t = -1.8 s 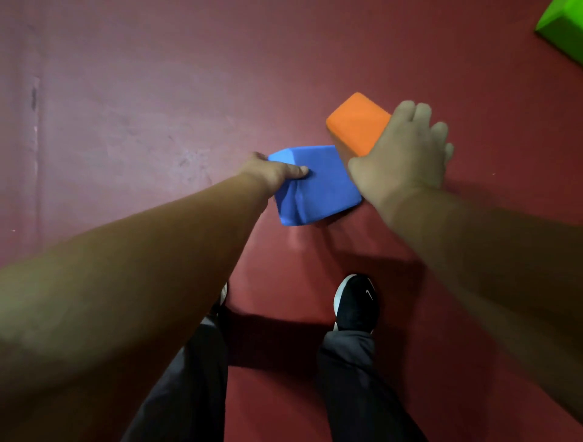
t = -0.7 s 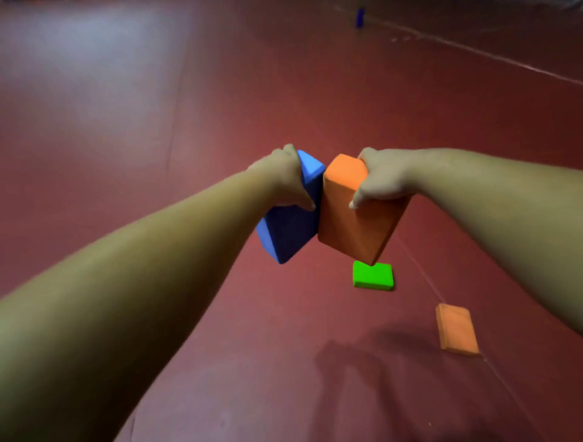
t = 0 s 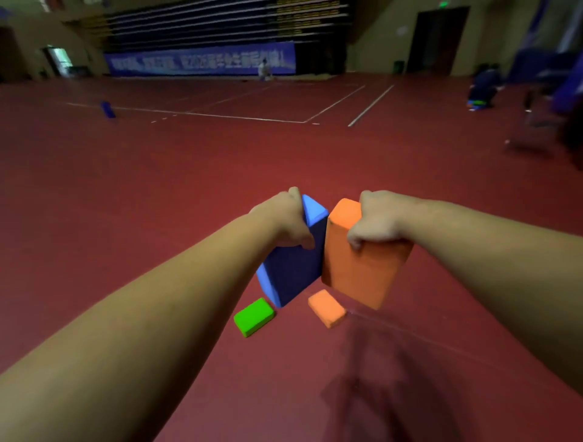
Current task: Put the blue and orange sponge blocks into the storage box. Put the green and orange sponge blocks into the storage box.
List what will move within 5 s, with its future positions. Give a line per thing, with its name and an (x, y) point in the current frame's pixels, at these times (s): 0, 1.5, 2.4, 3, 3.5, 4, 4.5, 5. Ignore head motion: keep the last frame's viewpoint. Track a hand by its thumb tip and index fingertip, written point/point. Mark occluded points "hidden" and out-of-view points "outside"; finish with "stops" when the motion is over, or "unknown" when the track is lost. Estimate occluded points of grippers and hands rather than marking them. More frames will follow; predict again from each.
blue sponge block: (294, 255) outside outside outside outside outside outside outside
orange sponge block: (363, 255) outside hidden hidden hidden hidden hidden hidden
left hand: (311, 245)/(295, 210) outside outside unknown
right hand: (352, 247)/(366, 217) outside unknown

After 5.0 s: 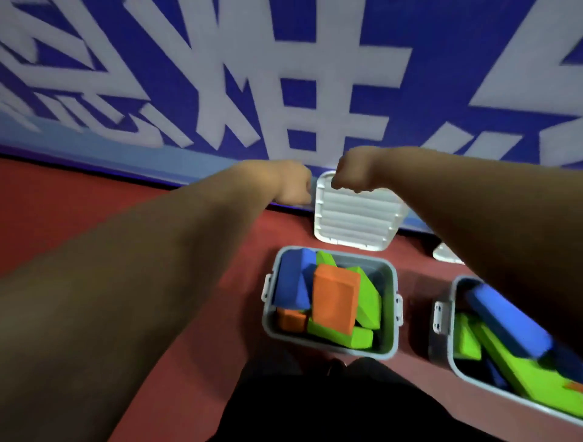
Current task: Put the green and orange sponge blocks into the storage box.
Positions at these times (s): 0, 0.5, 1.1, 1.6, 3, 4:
left hand: (307, 197)/(304, 193) (75, 174)/(92, 179) outside unknown
right hand: (334, 185)/(346, 190) (113, 130)/(134, 140) outside unknown

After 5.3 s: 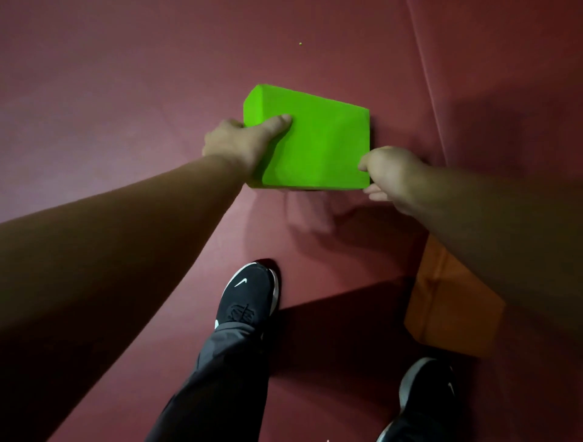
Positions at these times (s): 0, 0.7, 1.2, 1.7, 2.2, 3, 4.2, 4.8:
green sponge block: (308, 141) (463, 162) (455, 167) (579, 251) hidden hidden hidden hidden
orange sponge block: (453, 301) (459, 295) (451, 321) outside hidden hidden hidden hidden
left hand: (290, 108)/(251, 134) (493, 209)/(474, 145) (485, 210)/(466, 149) outside unknown
right hand: (359, 165)/(358, 162) (467, 285)/(475, 239) (492, 274)/(502, 242) outside unknown

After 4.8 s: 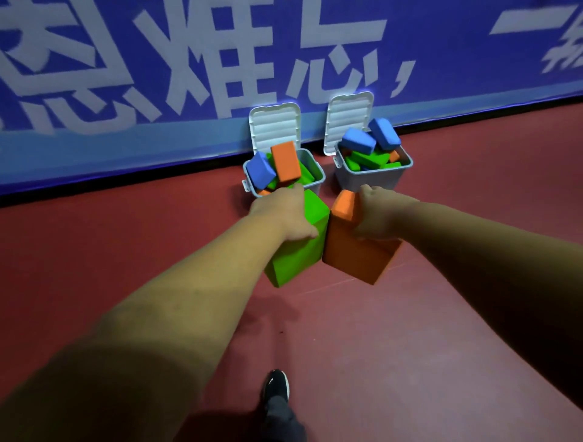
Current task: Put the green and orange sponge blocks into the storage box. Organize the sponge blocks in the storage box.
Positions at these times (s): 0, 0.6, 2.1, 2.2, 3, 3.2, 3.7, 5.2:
green sponge block: (299, 241) (297, 161) (294, 157) (294, 160) (289, 166) (290, 166) (288, 160) (306, 136)
orange sponge block: (359, 240) (341, 165) (311, 141) (307, 141) (300, 149) (302, 149) (302, 152) (304, 157)
left hand: (318, 233)/(297, 193) (311, 156)/(298, 135) (289, 164)/(282, 152) (288, 167)/(281, 155) (281, 161)/(274, 157) (282, 161)/(275, 158) (286, 154)/(278, 149) (309, 157)/(295, 158)
right hand: (355, 235)/(363, 204) (337, 159)/(347, 142) (305, 137)/(318, 134) (301, 138)/(313, 135) (303, 143)/(303, 141) (305, 143)/(305, 143) (304, 145)/(304, 147) (321, 144)/(314, 146)

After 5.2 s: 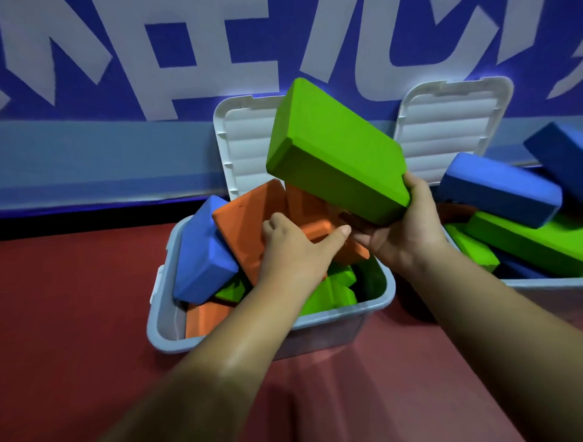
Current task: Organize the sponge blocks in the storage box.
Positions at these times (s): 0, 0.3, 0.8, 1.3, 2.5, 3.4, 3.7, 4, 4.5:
blue sponge block: (204, 253) (204, 253) (204, 253) (204, 253) (204, 253) (204, 253) (200, 247) (205, 240) (176, 209)
orange sponge block: (251, 223) (251, 223) (251, 223) (251, 223) (251, 223) (268, 240) (269, 242) (275, 229) (279, 199)
green sponge block: (339, 152) (346, 155) (391, 153) (386, 168) (361, 176) stops
orange sponge block: (323, 223) (345, 239) (375, 208) (360, 209) (353, 214) (343, 215) stops
left hand: (345, 226)/(294, 224) (323, 211)/(295, 211) (323, 165)/(317, 177) (315, 179)/(315, 185) (334, 198)/(332, 199) (218, 223)/(200, 239) (231, 260)/(192, 255) (235, 281)/(199, 252) (151, 196)/(142, 208)
right hand: (398, 178)/(368, 186) (412, 174)/(385, 182) (450, 170)/(432, 177) (428, 180)/(406, 198) (386, 172)/(394, 201) (267, 222)/(293, 225) (273, 251)/(299, 228) (271, 228)/(304, 222) (301, 192)/(292, 200)

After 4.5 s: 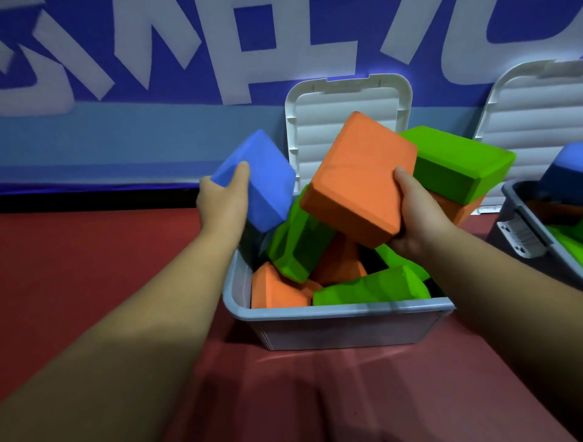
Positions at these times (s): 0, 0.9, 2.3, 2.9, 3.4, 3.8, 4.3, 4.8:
blue sponge block: (260, 180) (239, 224) (256, 214) stops
orange sponge block: (360, 179) (258, 175) (242, 182) stops
green sponge block: (373, 288) (373, 288) (373, 288) (373, 288) (378, 282) (377, 282) (367, 261) (374, 255)
left hand: (242, 164)/(229, 178) (207, 201)/(216, 201) (263, 257)/(265, 268) (323, 260)/(348, 237) (383, 295)/(360, 283) (384, 301)/(383, 275) (375, 255)/(370, 238) (327, 273)/(292, 236)
right hand: (392, 169)/(377, 179) (277, 172)/(273, 186) (315, 203)/(311, 214) (384, 250)/(384, 206) (396, 254)/(409, 234) (427, 268)/(434, 272) (410, 266)/(407, 236) (387, 239)/(402, 225)

